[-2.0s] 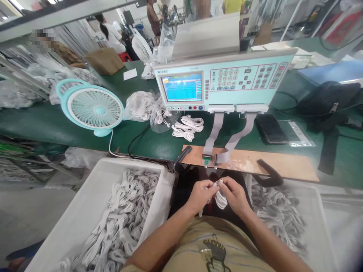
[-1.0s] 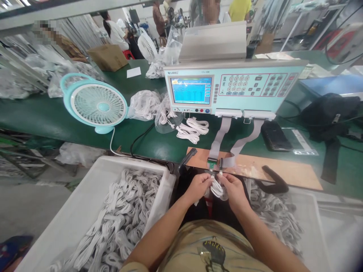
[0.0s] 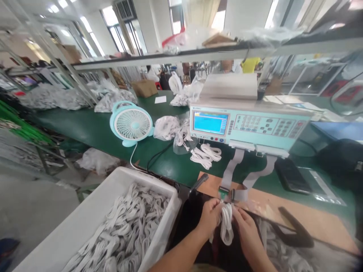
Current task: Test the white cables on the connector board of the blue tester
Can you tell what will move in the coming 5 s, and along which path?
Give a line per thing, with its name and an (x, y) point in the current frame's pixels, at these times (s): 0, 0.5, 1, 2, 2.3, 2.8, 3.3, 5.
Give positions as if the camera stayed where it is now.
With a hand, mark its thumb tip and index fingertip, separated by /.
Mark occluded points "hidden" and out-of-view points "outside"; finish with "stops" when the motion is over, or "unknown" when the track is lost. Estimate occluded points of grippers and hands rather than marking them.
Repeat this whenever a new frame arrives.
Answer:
coiled white cable: (227, 223) (229, 231) hidden hidden hidden hidden hidden hidden
coiled white cable: (212, 235) (218, 242) (224, 249) (233, 243) outside (229, 224) (233, 225) (230, 225)
left hand: (225, 203)/(225, 210) (228, 206)/(227, 214) (224, 208)/(225, 222) (235, 259)/(237, 259) (231, 264)/(235, 266) (225, 212)/(225, 213) (223, 207)/(224, 216) (224, 203)/(225, 215)
right hand: (232, 208)/(229, 212) (231, 212)/(230, 218) outside (234, 239)/(232, 246) (233, 262)/(230, 271) (232, 212)/(229, 215) (232, 207)/(230, 213) (233, 210)/(230, 211)

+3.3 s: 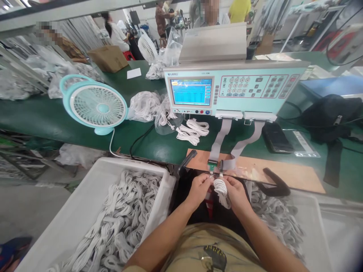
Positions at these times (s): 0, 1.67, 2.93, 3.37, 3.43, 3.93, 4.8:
coiled white cable: (222, 192) (219, 192) hidden (219, 191) (219, 192) (220, 190) (256, 224)
coiled white cable: hidden hidden hidden hidden hidden (169, 211) (212, 216)
left hand: (212, 178)/(214, 185) (213, 175)/(215, 185) (121, 236)/(117, 234) unknown

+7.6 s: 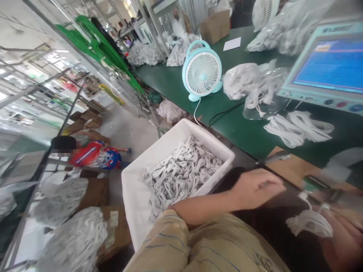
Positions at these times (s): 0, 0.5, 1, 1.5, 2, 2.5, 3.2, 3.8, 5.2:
coiled white cable: hidden hidden (307, 221) (310, 225) (318, 234) hidden hidden hidden hidden
coiled white cable: hidden hidden (189, 146) (324, 205) (325, 210) (343, 270) (324, 258) (274, 246) (316, 235)
coiled white cable: hidden hidden (191, 159) (280, 205) (288, 218) (286, 251) (279, 230) (258, 238) (273, 214)

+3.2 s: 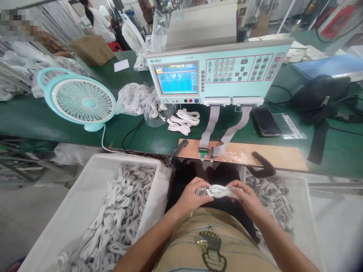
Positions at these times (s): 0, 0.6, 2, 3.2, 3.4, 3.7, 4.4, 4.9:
coiled white cable: (221, 192) (202, 210) (212, 182) (210, 177) stops
coiled white cable: (199, 196) (192, 215) (190, 190) (195, 187) (196, 187) stops
left hand: (211, 198)/(211, 188) (208, 193)/(206, 195) (205, 183)/(209, 179) (203, 163)/(202, 170) stops
right hand: (231, 187)/(229, 190) (209, 211)/(207, 206) (211, 166)/(209, 168) (209, 164)/(207, 166) (210, 163)/(207, 165) (210, 163)/(207, 165) (210, 164)/(207, 164) (209, 164)/(208, 167)

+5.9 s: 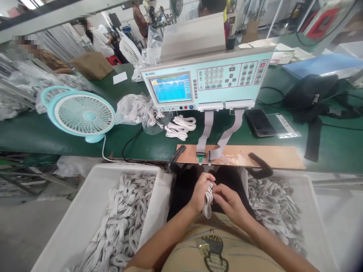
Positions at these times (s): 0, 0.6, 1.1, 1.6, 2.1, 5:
coiled white cable: (208, 201) (204, 202) (206, 202) (211, 181) stops
left hand: (209, 183)/(213, 182) (206, 190)/(208, 184) (208, 190)/(210, 183) (204, 173)/(206, 174) (200, 170)/(203, 176) unknown
right hand: (214, 195)/(213, 198) (207, 196)/(208, 200) (208, 193)/(205, 197) (209, 170)/(209, 174) (208, 168)/(208, 171) (208, 167)/(207, 168)

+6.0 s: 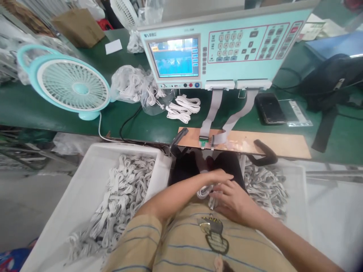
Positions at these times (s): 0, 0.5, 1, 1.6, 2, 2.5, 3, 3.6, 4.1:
coiled white cable: (213, 201) (213, 200) (213, 170) (211, 168) (209, 165) (210, 165) (210, 165) hidden hidden
coiled white cable: (203, 192) (184, 199) (192, 186) (186, 179) (195, 177) (194, 178) (197, 178) (214, 186) (216, 186)
left hand: (233, 176)/(228, 184) (215, 196)/(215, 193) (207, 162)/(207, 163) (205, 155)/(204, 163) (204, 151)/(205, 158) (205, 149)/(205, 157) (204, 149)/(205, 156) (219, 160)/(215, 168) (216, 165)/(214, 164)
right hand: (217, 205)/(212, 200) (215, 197)/(216, 202) (212, 159)/(212, 163) (212, 151)/(211, 156) (212, 152)/(210, 155) (212, 151)/(209, 152) (211, 152)/(208, 155) (268, 193)/(272, 196) (219, 183)/(216, 187)

